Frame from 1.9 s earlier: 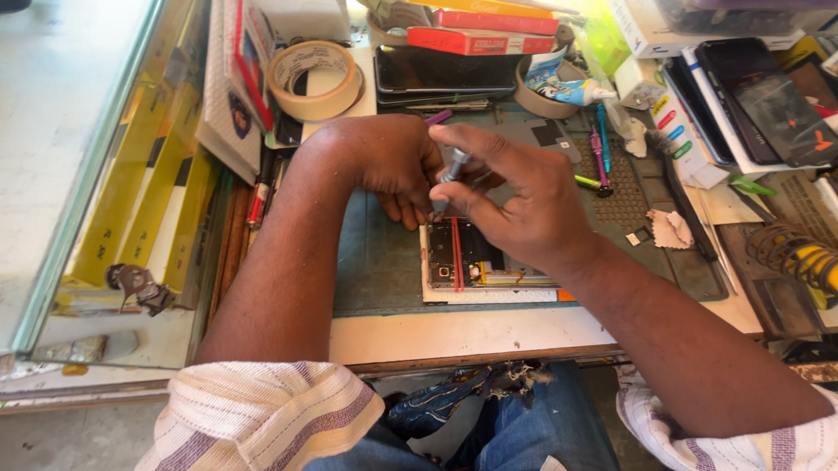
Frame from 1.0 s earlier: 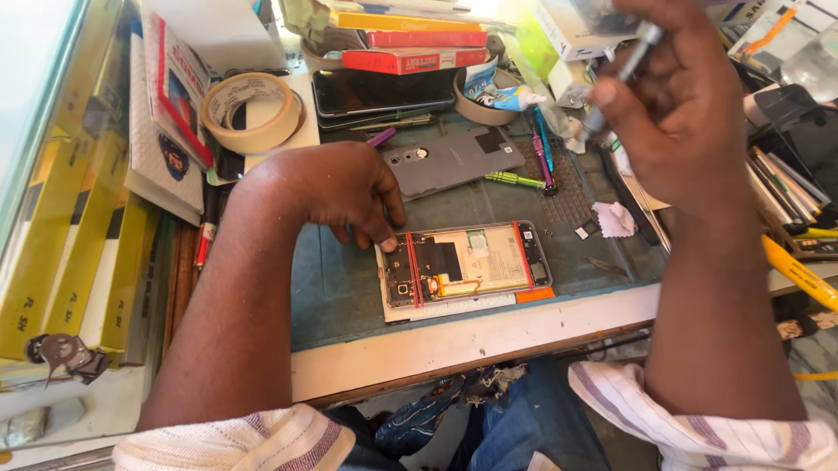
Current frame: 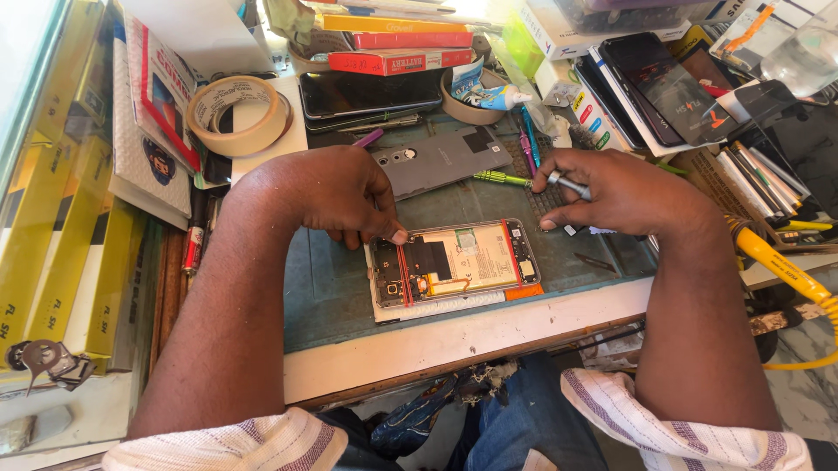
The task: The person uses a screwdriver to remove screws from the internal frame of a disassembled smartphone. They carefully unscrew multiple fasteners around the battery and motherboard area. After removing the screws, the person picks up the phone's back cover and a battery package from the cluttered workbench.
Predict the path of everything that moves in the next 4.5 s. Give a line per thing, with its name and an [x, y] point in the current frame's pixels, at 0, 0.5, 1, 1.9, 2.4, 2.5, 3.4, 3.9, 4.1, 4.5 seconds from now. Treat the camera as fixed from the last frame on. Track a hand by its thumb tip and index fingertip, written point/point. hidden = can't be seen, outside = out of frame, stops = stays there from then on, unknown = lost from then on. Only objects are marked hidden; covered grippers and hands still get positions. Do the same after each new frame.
silver precision screwdriver: [572, 187] [577, 186] [579, 188] [565, 163] [576, 140] [575, 130] [551, 141] [548, 148] [546, 149] [532, 133]
left hand: [407, 245]/[381, 236] [408, 244]/[381, 236] [408, 241]/[377, 236] [411, 234]/[374, 234] [429, 210]/[428, 191] [447, 215]/[455, 187] [476, 204]/[477, 195] [472, 198]/[471, 191] [475, 196]/[474, 187] [397, 218]/[394, 206]
right hand: [540, 231]/[541, 191] [545, 230]/[547, 190] [546, 233]/[549, 191] [556, 174]/[545, 121] [566, 145]/[582, 95] [565, 138]/[593, 91] [542, 150]/[585, 109] [529, 160]/[575, 114] [527, 163]/[574, 116] [512, 147]/[542, 94]

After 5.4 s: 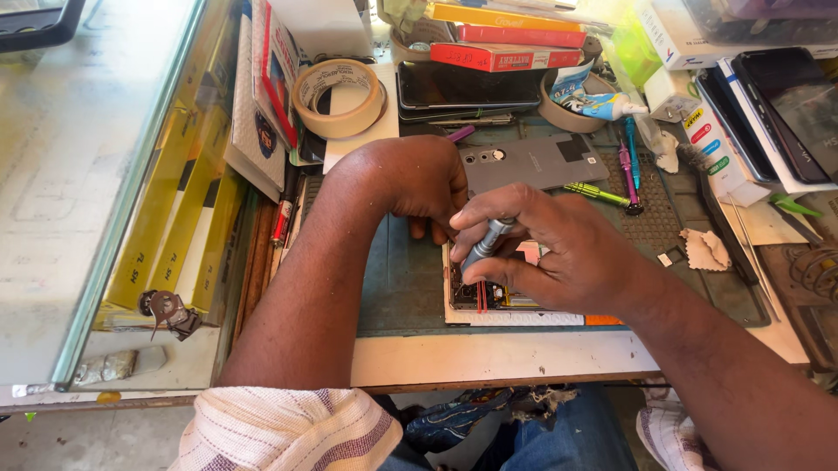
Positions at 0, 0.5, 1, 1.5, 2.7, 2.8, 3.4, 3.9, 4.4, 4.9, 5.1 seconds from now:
silver precision screwdriver: [484, 245] [466, 265] [476, 256] [482, 251] [486, 266] [505, 245] [707, 178] [672, 207] [672, 209] [722, 176] [711, 171]
left hand: [449, 229]/[454, 230] [441, 229]/[452, 226] [446, 231]/[454, 229] [450, 235]/[456, 233] [454, 236]/[459, 232] [458, 239]/[459, 235] [503, 201]/[500, 192] [505, 194]/[505, 187] [504, 196]/[505, 191] [559, 194]/[579, 154] [551, 180]/[568, 132]
right hand: [473, 278]/[463, 218] [473, 292]/[438, 223] [474, 286]/[449, 228] [473, 285]/[450, 223] [480, 297]/[454, 240] [500, 270]/[484, 200] [689, 180]/[689, 123] [653, 224]/[640, 179] [652, 224]/[640, 181] [702, 180]/[702, 121] [699, 173]/[710, 115]

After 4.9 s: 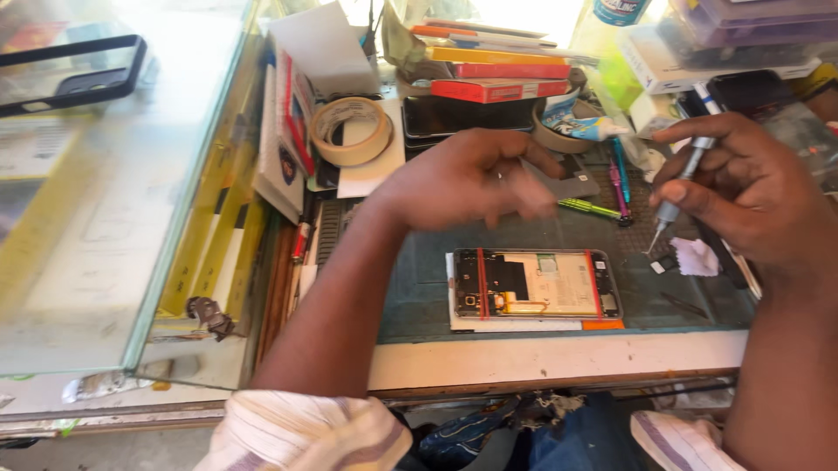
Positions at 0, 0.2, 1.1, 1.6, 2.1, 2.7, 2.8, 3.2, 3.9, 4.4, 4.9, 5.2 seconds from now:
silver precision screwdriver: [680, 187] [669, 183] [635, 185] [639, 185] [663, 179] [670, 180] [666, 181] [663, 184] [610, 174] [490, 222] [478, 235] [469, 239]
left hand: [528, 206]/[546, 172] [526, 196]/[537, 155] [565, 253]/[575, 236] [567, 251]/[573, 243] [579, 233]/[577, 230] [578, 224]/[580, 223] [580, 226]/[583, 222] [580, 229]/[581, 225] [476, 249]/[484, 231] [455, 249]/[454, 243] [451, 250]/[456, 241] [452, 241]/[451, 242]
right hand: [663, 192]/[657, 140] [659, 186]/[662, 135] [617, 200]/[639, 140] [619, 202]/[649, 138] [635, 193]/[689, 141] [643, 193]/[703, 145] [640, 195]/[698, 150] [636, 200]/[687, 158] [579, 202]/[615, 135] [475, 252]/[469, 198] [467, 265]/[456, 211] [471, 261]/[445, 206]

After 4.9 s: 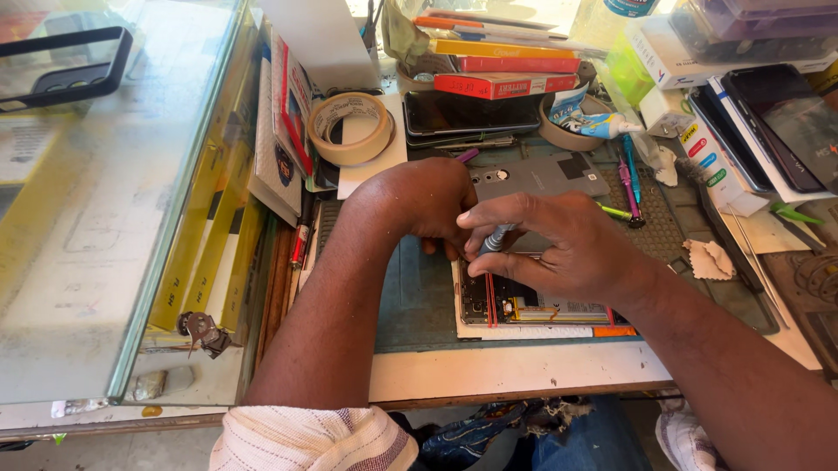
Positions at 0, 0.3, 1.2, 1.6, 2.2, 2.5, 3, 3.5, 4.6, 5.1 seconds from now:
silver precision screwdriver: [491, 243] [482, 249] [497, 252] [490, 251] [489, 244] [462, 233] [483, 234] [497, 185] [483, 237] [481, 248]
left hand: [460, 253]/[465, 243] [461, 244]/[460, 244] [465, 252]/[462, 250] [461, 245]/[460, 249] [458, 247]/[460, 246] [454, 239]/[466, 238] [458, 257]/[468, 237] [471, 228]/[465, 205] [454, 260]/[457, 247] [450, 258]/[456, 246]
right hand: [479, 274]/[467, 218] [484, 271]/[456, 214] [489, 273]/[462, 214] [485, 285]/[455, 216] [485, 271]/[456, 198] [487, 278]/[457, 234] [472, 270]/[458, 157] [484, 240]/[496, 124] [478, 261]/[457, 197] [485, 260]/[453, 206]

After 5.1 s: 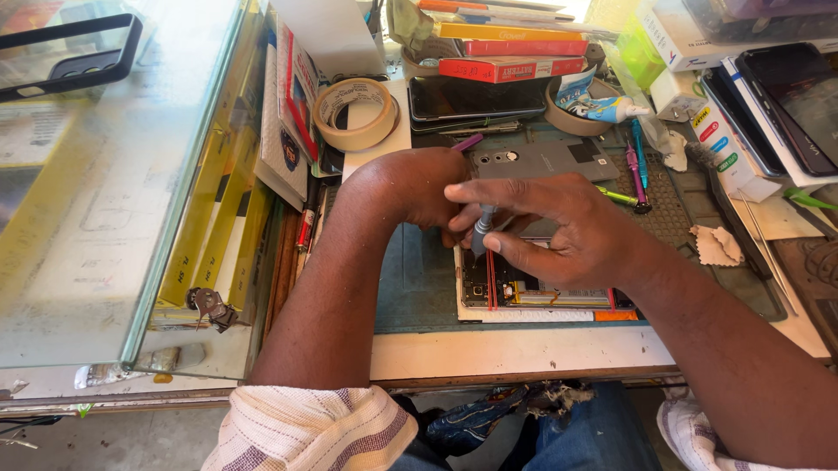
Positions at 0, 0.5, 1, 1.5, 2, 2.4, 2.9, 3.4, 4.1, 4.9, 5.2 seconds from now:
silver precision screwdriver: [482, 232] [481, 236] [508, 200] [712, 156] [665, 199] [697, 170] [648, 182] [668, 170] [694, 159] [684, 161] [687, 164]
left hand: [454, 244]/[460, 233] [452, 245]/[456, 237] [466, 250]/[455, 242] [476, 281]/[462, 246] [497, 273]/[461, 244] [504, 261]/[479, 229] [567, 242]/[590, 228] [584, 230]/[586, 225] [589, 206]/[596, 210] [585, 202]/[587, 217] [585, 207]/[587, 220]
right hand: [486, 245]/[454, 190] [480, 260]/[457, 207] [504, 215]/[504, 152] [702, 161]/[725, 83] [655, 215]/[649, 165] [679, 174]/[702, 122] [641, 189]/[674, 135] [662, 180]/[707, 127] [684, 168]/[753, 119] [681, 171]/[746, 120] [671, 171]/[742, 127]

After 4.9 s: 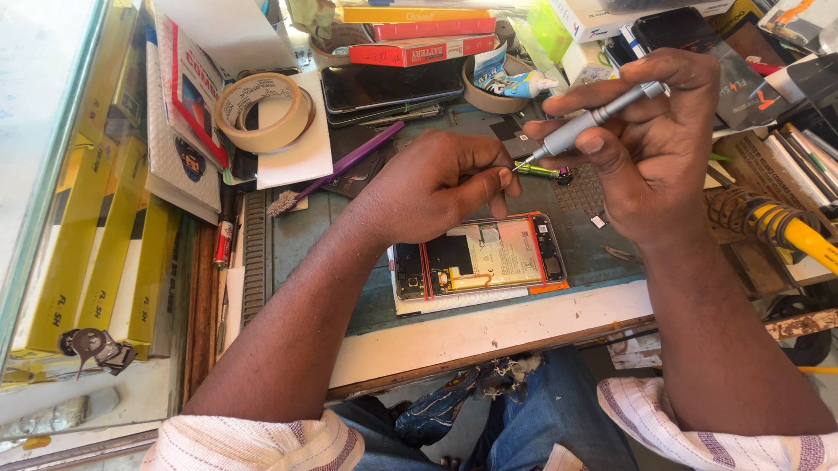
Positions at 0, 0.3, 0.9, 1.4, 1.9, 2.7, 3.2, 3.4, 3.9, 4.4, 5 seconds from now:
silver precision screwdriver: [585, 124] [589, 127] [586, 132] [581, 126] [402, 213] [386, 229] [391, 237] [394, 236] [399, 230] stops
left hand: [501, 177]/[507, 192] [502, 182]/[507, 195] [504, 190]/[509, 197] [440, 190]/[449, 187] [394, 235]/[391, 218] [383, 220]/[381, 213] [385, 226]/[387, 219] [382, 226]/[382, 222] [383, 223]/[384, 225] [379, 227]/[383, 223] [386, 225]/[385, 225]
right hand: [583, 134]/[635, 76] [576, 136]/[633, 84] [568, 145]/[633, 86] [570, 137]/[621, 71] [400, 236]/[368, 170] [398, 252]/[347, 181] [397, 256]/[354, 190] [398, 263]/[359, 201] [397, 261]/[359, 195] stops

